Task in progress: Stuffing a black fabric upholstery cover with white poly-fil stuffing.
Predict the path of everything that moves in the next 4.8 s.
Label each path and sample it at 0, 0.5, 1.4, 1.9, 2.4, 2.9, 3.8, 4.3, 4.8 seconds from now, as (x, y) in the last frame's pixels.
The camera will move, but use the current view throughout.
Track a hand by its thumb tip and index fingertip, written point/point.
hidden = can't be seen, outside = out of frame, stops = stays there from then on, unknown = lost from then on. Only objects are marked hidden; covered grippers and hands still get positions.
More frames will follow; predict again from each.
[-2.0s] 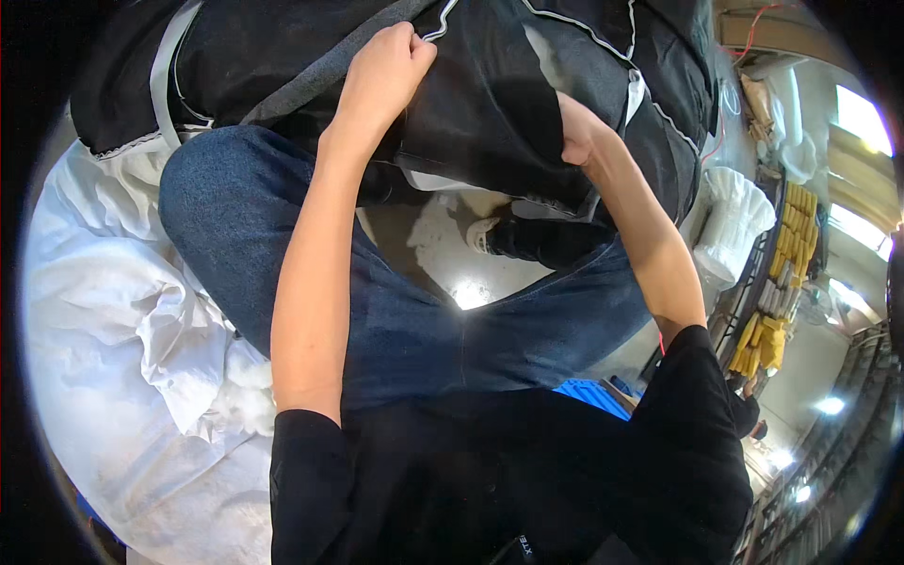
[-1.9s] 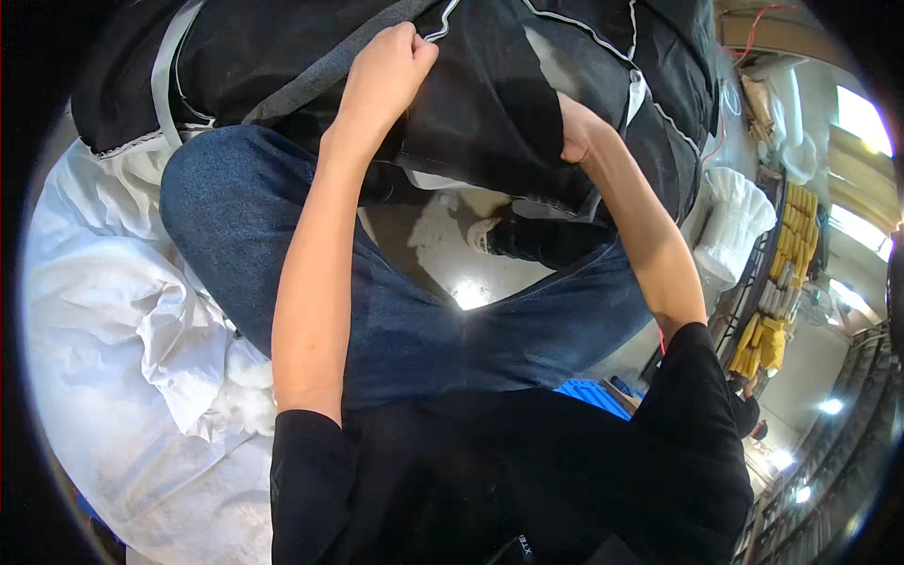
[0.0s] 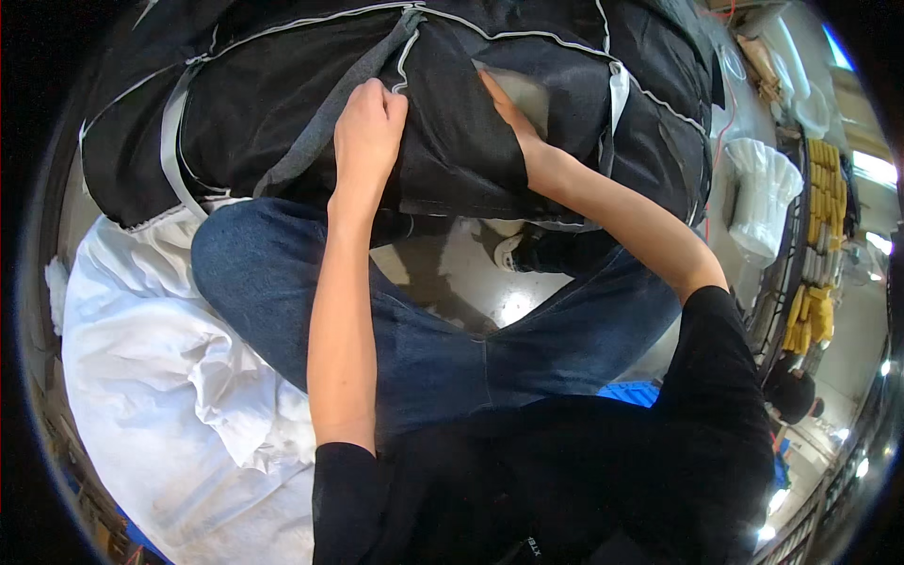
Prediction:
black fabric upholstery cover: (431, 99) (418, 94) (433, 98) (423, 106) (441, 92) (428, 91) (480, 63) (494, 55) (493, 61)
left hand: (392, 94)/(379, 105) (382, 98)/(366, 110) (390, 96)/(376, 107) (387, 99)/(373, 110) (394, 94)/(376, 106) (393, 95)/(381, 104) (357, 58)/(345, 79) (374, 75)/(389, 48) (464, 128)/(506, 88)
right hand: (460, 114)/(444, 80) (474, 108)/(452, 78) (512, 138)/(496, 87) (465, 101)/(462, 60) (514, 145)/(489, 110) (488, 102)/(458, 72) (553, 60)/(571, 30) (559, 66)/(566, 36) (544, 102)/(569, 63)

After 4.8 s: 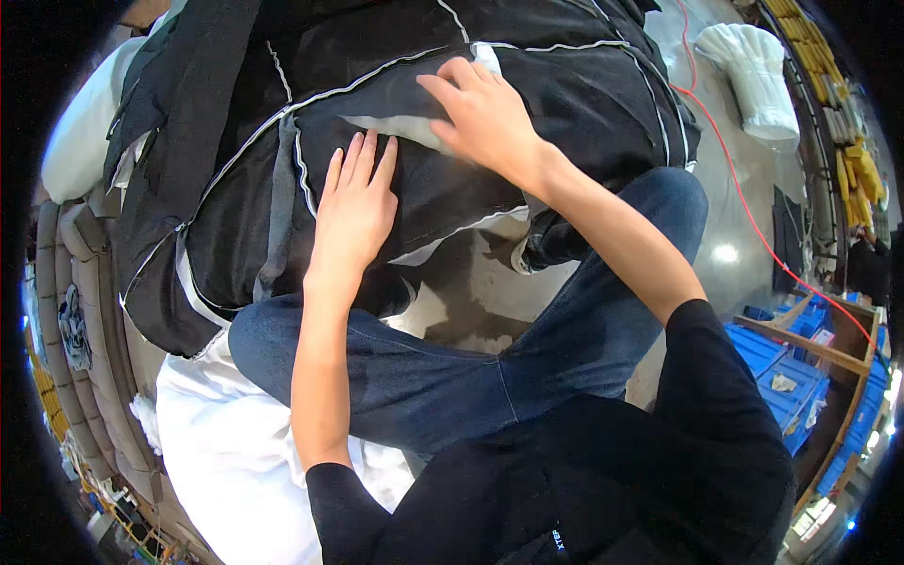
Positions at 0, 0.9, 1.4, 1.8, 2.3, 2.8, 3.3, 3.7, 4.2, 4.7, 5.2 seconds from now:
black fabric upholstery cover: (367, 124) (358, 141) (352, 139) (348, 144) (346, 152) (359, 131) (370, 126) (358, 137) (349, 140) (334, 147) (324, 151)
left hand: (380, 188)/(392, 138) (392, 123)/(397, 117) (396, 182)/(410, 169) (396, 175)/(399, 157) (388, 149)/(378, 129) (391, 153)/(391, 123) (431, 151)/(422, 124) (444, 151)/(429, 144) (423, 196)/(403, 150) (329, 183)/(303, 204) (303, 160)/(302, 174)
right hand: (432, 127)/(431, 80) (444, 95)/(435, 80) (379, 140)/(345, 115) (420, 147)/(405, 141) (442, 160)/(425, 144) (419, 150)/(404, 128) outside (420, 103)/(411, 71) (416, 45)/(418, 12) (414, 72)/(406, 52) (345, 74)/(327, 56)

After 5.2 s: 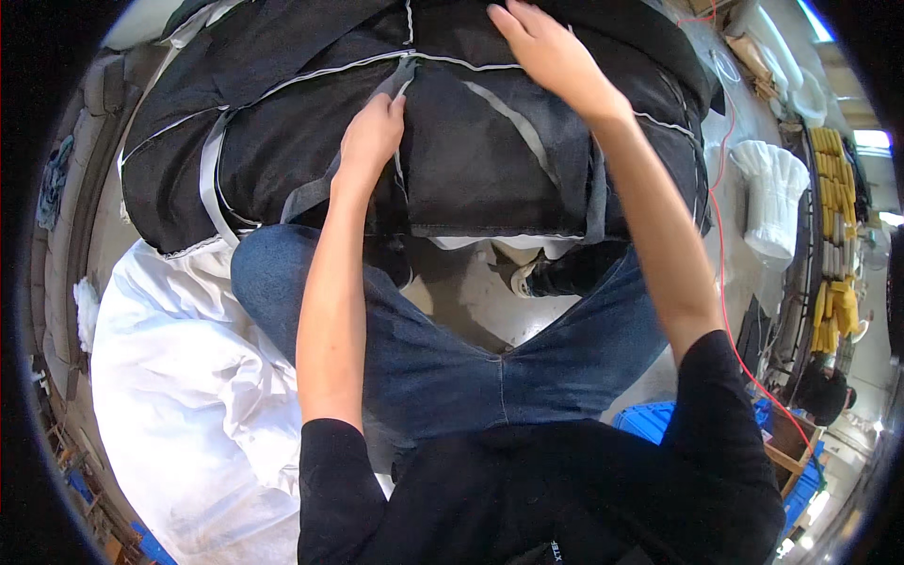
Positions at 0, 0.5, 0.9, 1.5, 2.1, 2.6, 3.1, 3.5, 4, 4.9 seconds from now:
black fabric upholstery cover: (431, 99) (406, 114) (390, 122) (361, 86) (378, 81) (431, 77) (421, 85) (437, 86) (480, 86) (637, 121)
left hand: (401, 97)/(388, 110) (405, 83)/(398, 100) (406, 123)/(402, 132) (439, 183)/(455, 185) (471, 188)/(473, 179) (458, 189)/(457, 183) (426, 191)/(442, 194) (425, 204)/(438, 206) (416, 206)/(447, 224) (529, 199)/(529, 215)
right hand: (496, 44)/(489, 20) (425, 64)/(426, 34) (415, 123)/(422, 79) (420, 148)/(408, 114) (509, 158)/(518, 116) (559, 136)/(570, 106) (518, 87)/(512, 65) (467, 126)/(480, 84) (534, 198)/(546, 157) (533, 396)/(543, 393)

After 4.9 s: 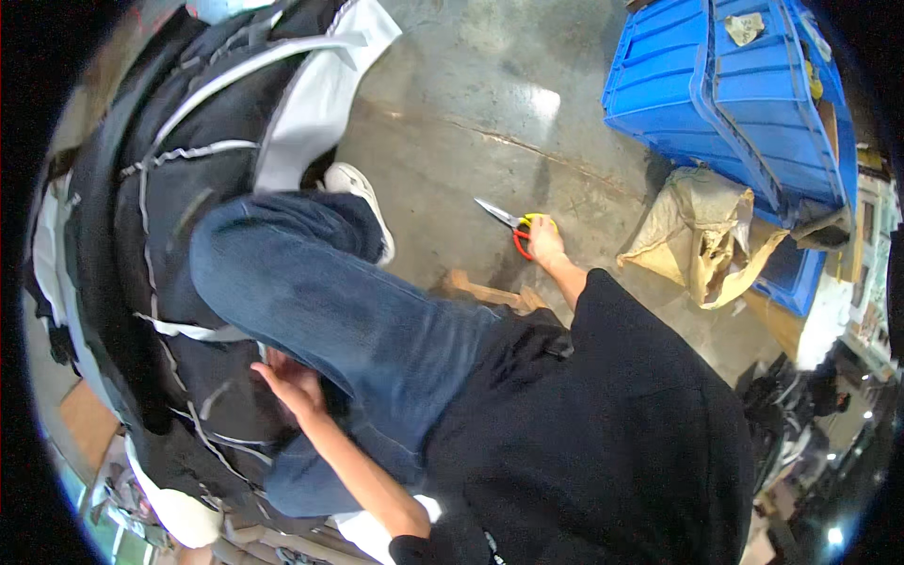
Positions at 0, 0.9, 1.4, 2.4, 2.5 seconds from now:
black fabric upholstery cover: (169, 261) (155, 208) (153, 274) (158, 287) (155, 282)
scissors with red and yellow handles: (516, 223) (478, 233) (452, 196) (182, 304) (185, 288)
left hand: (260, 362)/(280, 333) (272, 377)/(289, 350) (278, 337)/(298, 323) (277, 345)/(295, 325) (284, 340)/(304, 322)
right hand: (536, 238)/(539, 223) (480, 248)/(494, 236) (447, 202)/(450, 212) (190, 327)/(207, 335) (184, 310)/(207, 328)

